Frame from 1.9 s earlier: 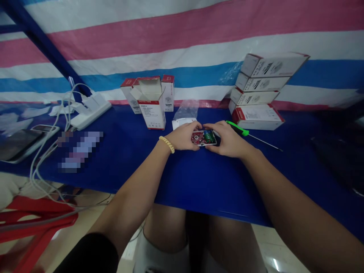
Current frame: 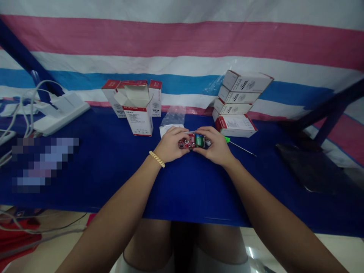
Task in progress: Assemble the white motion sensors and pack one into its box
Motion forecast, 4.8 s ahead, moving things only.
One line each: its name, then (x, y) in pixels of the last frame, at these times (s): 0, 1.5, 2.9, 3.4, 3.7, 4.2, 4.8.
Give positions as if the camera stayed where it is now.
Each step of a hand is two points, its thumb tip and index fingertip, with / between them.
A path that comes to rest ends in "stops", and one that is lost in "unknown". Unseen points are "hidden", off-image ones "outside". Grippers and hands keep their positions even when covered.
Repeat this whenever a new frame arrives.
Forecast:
white motion sensor body with exposed red circuit board: (193, 141) (192, 149) stops
green and black screwdriver: (228, 140) (228, 140) (228, 140) (226, 136) (226, 136) (224, 138) (245, 128)
left hand: (189, 149)/(189, 139) (190, 158)/(191, 145) (199, 142)/(202, 141) (187, 134)/(192, 132) (184, 131)/(190, 128) (182, 136)/(188, 135) (186, 134)/(188, 134)
right hand: (193, 148)/(193, 132) (215, 130)/(213, 131) (199, 137)/(198, 139) (217, 129)/(216, 126) (218, 131)/(217, 128) (215, 137)/(217, 132) (266, 110)/(279, 101)

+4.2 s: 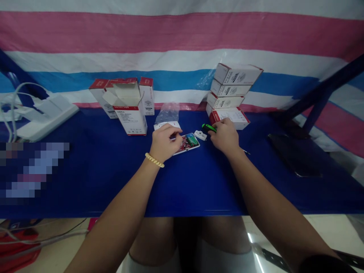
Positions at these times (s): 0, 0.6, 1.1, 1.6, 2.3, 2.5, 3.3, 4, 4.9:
green and black screwdriver: (218, 133) (237, 122) (220, 118) (216, 121) (213, 121) (211, 121) (198, 118) (186, 115) (183, 119)
left hand: (176, 134)/(183, 133) (181, 132)/(183, 131) (181, 132)/(184, 127) (180, 129)/(182, 125) (179, 130)/(180, 130) (180, 133)/(181, 132) (171, 131)/(176, 124) (171, 142)/(179, 136) (184, 141)/(183, 138)
right hand: (209, 132)/(211, 128) (256, 102)/(268, 93) (239, 104)/(240, 108) (238, 103)/(234, 111) (231, 105)/(230, 113) (214, 115)/(229, 112) unknown

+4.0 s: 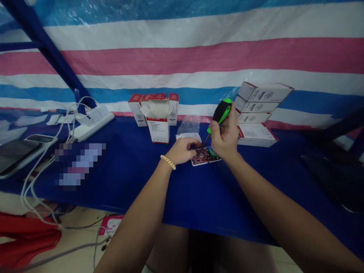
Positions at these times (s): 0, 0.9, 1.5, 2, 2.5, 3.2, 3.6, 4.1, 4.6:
green and black screwdriver: (212, 128) (210, 132) (211, 133) (215, 132) (223, 128) (228, 126) (222, 129) (214, 134) (214, 133)
left hand: (193, 151)/(201, 147) (207, 152)/(205, 149) (200, 169)/(202, 151) (202, 169)/(202, 151) (202, 156)/(198, 156) (202, 150)/(199, 151) (201, 153)/(200, 150) (198, 169)/(200, 148) (200, 168)/(201, 148)
right hand: (212, 123)/(231, 99) (207, 129)/(223, 104) (210, 131)/(226, 106) (214, 128)/(233, 104) (225, 122)/(248, 100) (234, 119)/(258, 98) (227, 122)/(246, 102) (215, 131)/(233, 107) (216, 129)/(231, 106)

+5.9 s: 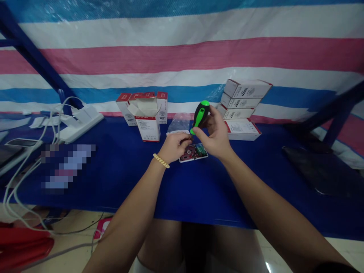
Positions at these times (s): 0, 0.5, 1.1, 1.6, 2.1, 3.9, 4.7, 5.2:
white motion sensor body with exposed red circuit board: (193, 153) (193, 153) (191, 154) (189, 153) (190, 152) (222, 146) (211, 163) (209, 160)
green and black screwdriver: (194, 130) (191, 130) (189, 130) (185, 131) (187, 132) (228, 126) (235, 129) (220, 132)
left hand: (191, 140)/(192, 144) (189, 141)/(192, 144) (188, 140)/(189, 144) (186, 140)/(184, 143) (189, 140)/(187, 145) (189, 146)/(192, 147) (204, 174)/(204, 155) (203, 173)/(200, 153)
right hand: (192, 129)/(200, 105) (190, 130)/(188, 120) (184, 132)/(190, 123) (181, 133)/(187, 126) (190, 129)/(182, 126) (224, 132)/(230, 136) (235, 121)/(226, 125) (223, 126)/(216, 129)

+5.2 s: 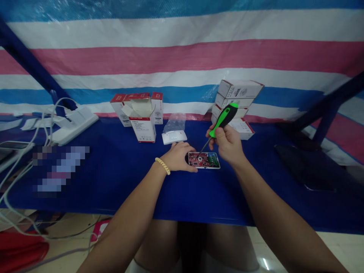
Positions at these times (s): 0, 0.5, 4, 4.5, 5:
green and black screwdriver: (213, 133) (206, 136) (225, 163) stops
left hand: (197, 172)/(195, 153) (198, 172)/(195, 154) (199, 166)/(197, 157) stops
right hand: (215, 127)/(210, 129) (201, 140)/(203, 137) unknown

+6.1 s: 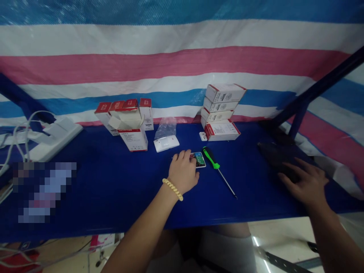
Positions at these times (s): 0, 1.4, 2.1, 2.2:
left hand: (198, 171)/(195, 160) (189, 172)/(194, 159) stops
right hand: (282, 169)/(286, 163) (274, 168)/(284, 157) (279, 170)/(290, 162) (279, 170)/(290, 163)

